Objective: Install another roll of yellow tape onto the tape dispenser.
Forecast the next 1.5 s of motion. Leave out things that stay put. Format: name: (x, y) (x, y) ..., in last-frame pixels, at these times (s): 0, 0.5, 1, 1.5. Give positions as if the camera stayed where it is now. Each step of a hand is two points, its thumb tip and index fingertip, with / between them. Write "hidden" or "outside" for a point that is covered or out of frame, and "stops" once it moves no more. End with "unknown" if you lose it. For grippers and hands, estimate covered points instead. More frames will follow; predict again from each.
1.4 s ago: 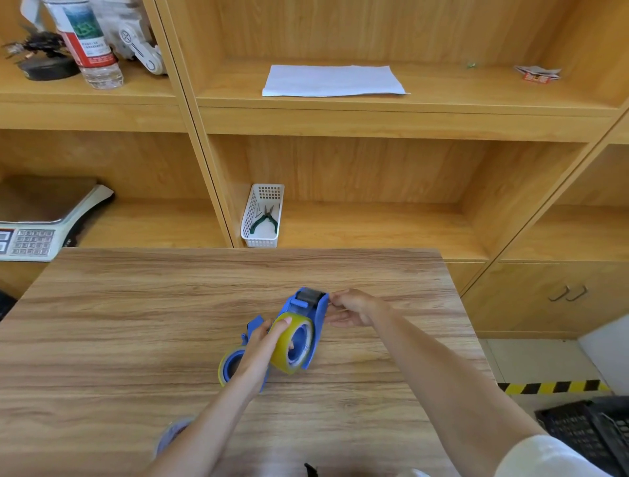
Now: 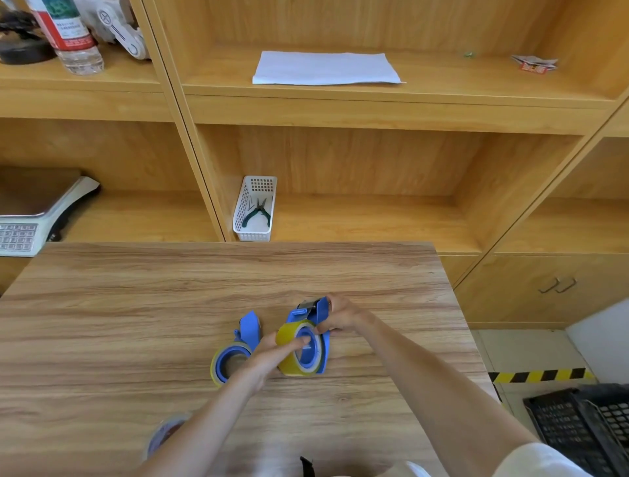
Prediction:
blue tape dispenser with yellow tape roll: (306, 340) (312, 359) (301, 364) (296, 364)
left hand: (313, 337)/(305, 343) (297, 361)/(286, 349) (280, 363)/(273, 351) (279, 361)/(279, 343)
right hand: (316, 334)/(317, 313) (316, 349)/(326, 322) (302, 351)/(314, 333) (311, 319)/(320, 314)

